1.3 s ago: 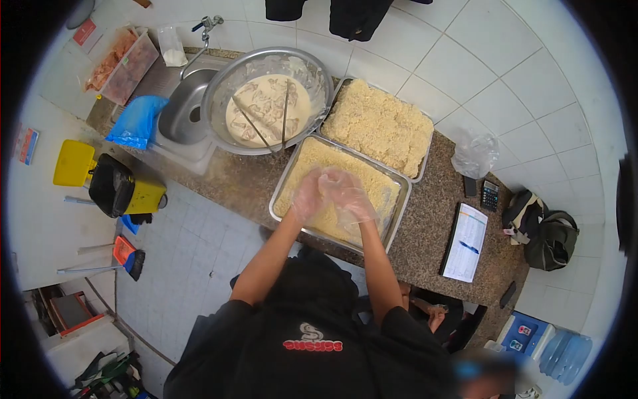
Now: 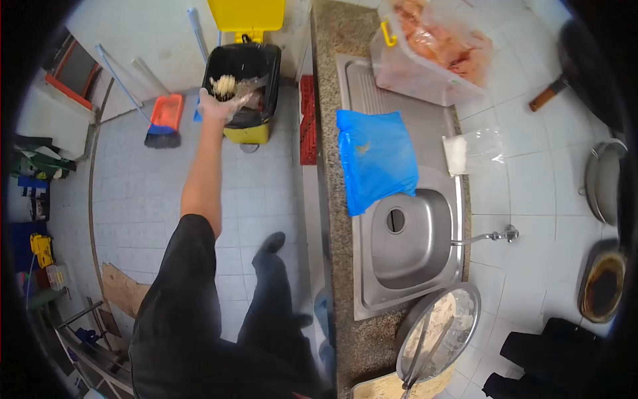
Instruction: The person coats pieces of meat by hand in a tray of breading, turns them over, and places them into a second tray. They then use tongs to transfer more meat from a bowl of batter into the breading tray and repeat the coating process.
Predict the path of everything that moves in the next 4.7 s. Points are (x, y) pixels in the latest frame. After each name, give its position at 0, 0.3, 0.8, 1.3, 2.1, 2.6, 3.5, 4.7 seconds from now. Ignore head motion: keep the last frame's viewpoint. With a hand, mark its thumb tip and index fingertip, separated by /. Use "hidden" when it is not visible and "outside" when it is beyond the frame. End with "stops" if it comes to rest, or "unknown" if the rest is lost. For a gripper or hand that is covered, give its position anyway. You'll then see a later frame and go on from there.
crumpled clear plastic bag: outside outside outside outside outside (451, 346) outside outside
metal tongs: (426, 349) (426, 349) (426, 349) (426, 349) (426, 349) (426, 349) (426, 349) (455, 361)
pile of loose yellow breadcrumbs: (399, 388) (399, 388) outside outside (380, 394) (375, 387) stops
left hand: (209, 88)/(229, 85) (229, 170)/(244, 170) (353, 357)/(355, 351) (400, 391)/(411, 385) (391, 394)/(396, 391) (383, 388)/(386, 386) (392, 377)/(393, 375) (427, 320)/(422, 303)
right hand: (384, 367)/(391, 359) outside/(375, 398) (390, 385)/(395, 392) outside/(399, 398) outside (454, 398)/outside (430, 398)/(447, 392) (449, 373)/(445, 377)

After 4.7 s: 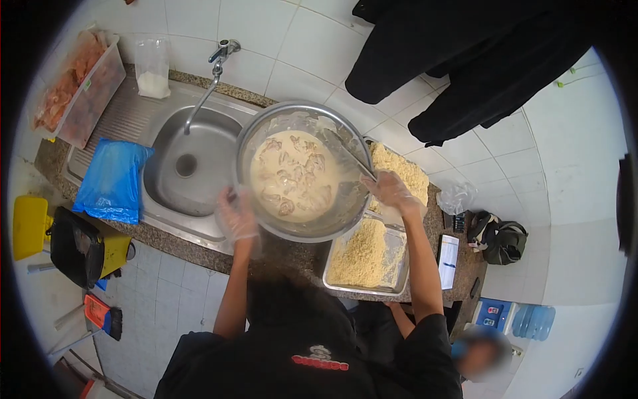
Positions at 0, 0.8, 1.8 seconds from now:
metal tongs: (357, 163) (359, 174) (346, 176)
left hand: (244, 191)/(229, 187) (248, 197)/(235, 191) (258, 196)/(243, 188)
right hand: (363, 180)/(374, 183) (372, 196)/(386, 197) (355, 190)/(368, 191)

